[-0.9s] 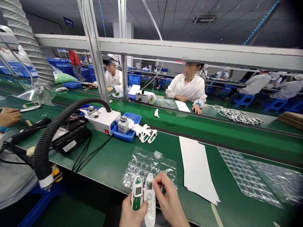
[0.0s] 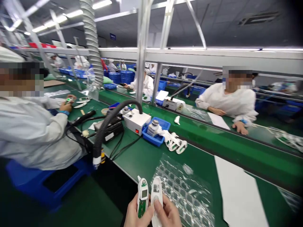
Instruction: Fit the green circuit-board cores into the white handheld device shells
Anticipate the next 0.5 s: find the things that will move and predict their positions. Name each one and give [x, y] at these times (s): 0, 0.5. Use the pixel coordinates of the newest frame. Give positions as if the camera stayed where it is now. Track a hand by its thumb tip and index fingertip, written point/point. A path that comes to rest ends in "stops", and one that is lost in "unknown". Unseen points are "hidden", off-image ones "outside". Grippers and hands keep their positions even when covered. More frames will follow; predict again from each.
white device body with green circuit board: [143, 198] [78, 193]
white device front cover: [157, 199] [88, 185]
small clear display lens: [156, 188] [86, 180]
left hand: [150, 198]/[148, 195] [74, 181]/[86, 186]
right hand: [155, 198]/[150, 198] [94, 171]/[89, 187]

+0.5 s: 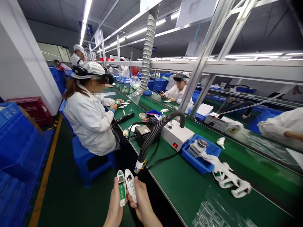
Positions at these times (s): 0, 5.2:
white device body with green circuit board: [122, 188] outside
white device front cover: [131, 185] outside
small clear display lens: [129, 178] outside
left hand: [120, 175]/[127, 185] outside
right hand: [138, 174]/[130, 186] outside

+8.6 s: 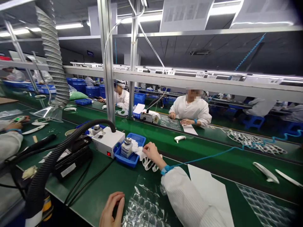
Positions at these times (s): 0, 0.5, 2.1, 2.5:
white wiping cloth: [139, 151] outside outside outside
left hand: [124, 199]/[126, 197] [98, 217]/[102, 195] outside [38, 218]/outside
right hand: [142, 148]/[144, 149] [98, 188]/[100, 191] outside [44, 224]/outside

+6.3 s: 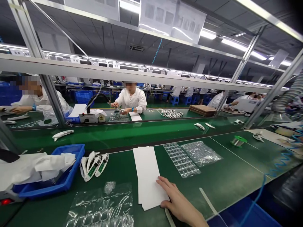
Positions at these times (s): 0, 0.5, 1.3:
right hand: [165, 204]/[156, 182] [155, 163]/[154, 157] [153, 163]/[153, 158]

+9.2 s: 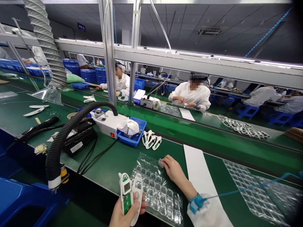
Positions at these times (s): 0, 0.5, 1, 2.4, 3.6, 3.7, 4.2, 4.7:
white device body with green circuit board: hidden [122, 192] [131, 192] [127, 197] outside outside outside [34, 224]
white device front cover: [142, 203] [133, 198] [141, 199] [139, 201] [40, 219] [36, 223] [55, 215] [52, 212]
small clear display lens: hidden [161, 177] [160, 183] [141, 189] [36, 211] [32, 214] [52, 207] [49, 203]
right hand: [164, 159]/[163, 164] [162, 175]/[163, 182] [162, 180]/[165, 189] [138, 196]/[139, 195] [42, 202]/[40, 219] [37, 205]/[35, 222] [56, 200]/[57, 217] [53, 196]/[51, 211]

